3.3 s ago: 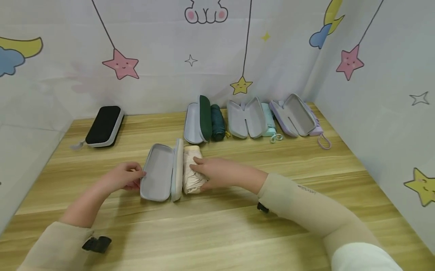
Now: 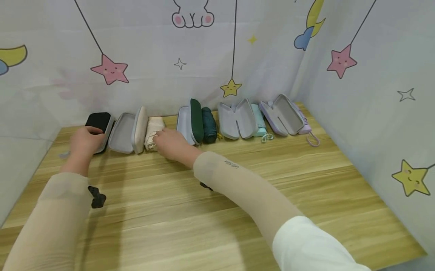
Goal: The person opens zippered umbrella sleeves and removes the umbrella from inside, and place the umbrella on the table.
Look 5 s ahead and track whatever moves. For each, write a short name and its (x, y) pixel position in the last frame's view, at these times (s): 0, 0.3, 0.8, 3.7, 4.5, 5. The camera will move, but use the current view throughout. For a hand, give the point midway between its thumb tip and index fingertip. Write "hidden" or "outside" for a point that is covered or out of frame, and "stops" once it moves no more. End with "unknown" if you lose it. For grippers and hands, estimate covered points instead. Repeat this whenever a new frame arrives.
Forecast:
black zippered umbrella case: (97, 131) (97, 131) (95, 132) (82, 175) (119, 178) (141, 175)
left hand: (101, 133) (93, 138) (90, 145) (60, 185) (98, 183) (121, 181)
right hand: (156, 146) (160, 149) (181, 162) (182, 162) (177, 163) (169, 165)

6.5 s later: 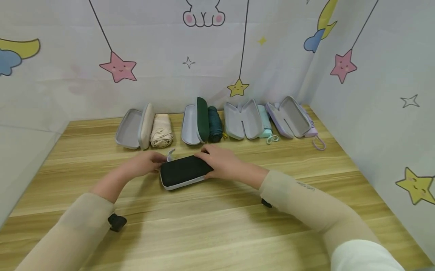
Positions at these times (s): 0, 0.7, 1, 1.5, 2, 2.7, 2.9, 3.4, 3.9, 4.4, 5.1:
black zippered umbrella case: (188, 171) (206, 172) (214, 171) (223, 170) (225, 166) (227, 169) (228, 168) (226, 169) (225, 169) (222, 167) (220, 163)
left hand: (163, 162) (177, 167) (181, 170) (187, 174) (191, 175) (192, 169) (192, 167) (195, 165) (199, 164) (199, 168) (197, 186)
right hand: (196, 166) (213, 166) (221, 166) (229, 168) (232, 168) (232, 175) (233, 176) (230, 178) (225, 179) (217, 176) (212, 173)

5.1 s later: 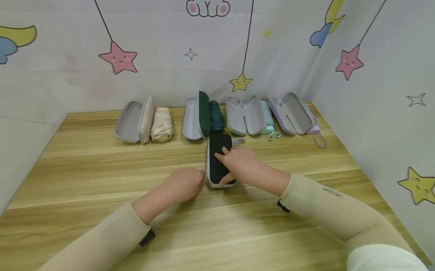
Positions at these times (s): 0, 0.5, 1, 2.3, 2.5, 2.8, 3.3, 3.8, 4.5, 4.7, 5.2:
left hand: (199, 183) (209, 191) (201, 167) (208, 158) (208, 159) (206, 161) (204, 159) (199, 160) stops
right hand: (214, 170) (213, 173) (208, 183) (221, 193) (224, 193) (228, 194) (226, 188) (236, 187) (234, 180) (233, 177) (231, 166)

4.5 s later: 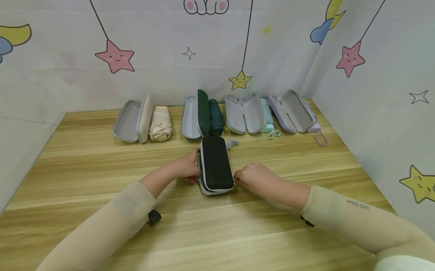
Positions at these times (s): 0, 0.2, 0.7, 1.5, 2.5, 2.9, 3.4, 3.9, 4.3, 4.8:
black zippered umbrella case: (217, 165) (217, 165) (215, 165) (215, 165) (216, 166) (218, 166) (222, 167) (228, 167) stops
left hand: (196, 161) (196, 161) (195, 161) (196, 163) (195, 169) (196, 170) (200, 168) stops
right hand: (233, 180) (232, 176) (230, 165) (228, 154) (202, 174) (214, 168) (219, 165) (214, 154) (210, 152) (208, 154)

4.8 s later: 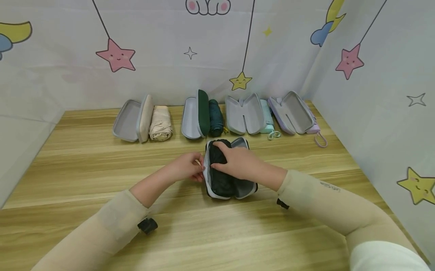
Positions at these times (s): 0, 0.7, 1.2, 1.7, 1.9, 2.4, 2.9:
black zippered umbrella case: (229, 169) (228, 169) (224, 169) (213, 168) (207, 167) (205, 167) hidden
black folded umbrella: (222, 168) (229, 167) (229, 166) (226, 156) (235, 153) (241, 159) hidden
left hand: (201, 168) (200, 169) (196, 169) (188, 168) (183, 168) (180, 166) unknown
right hand: (208, 154) (213, 154) (215, 154) (218, 145) (228, 142) (233, 147) unknown

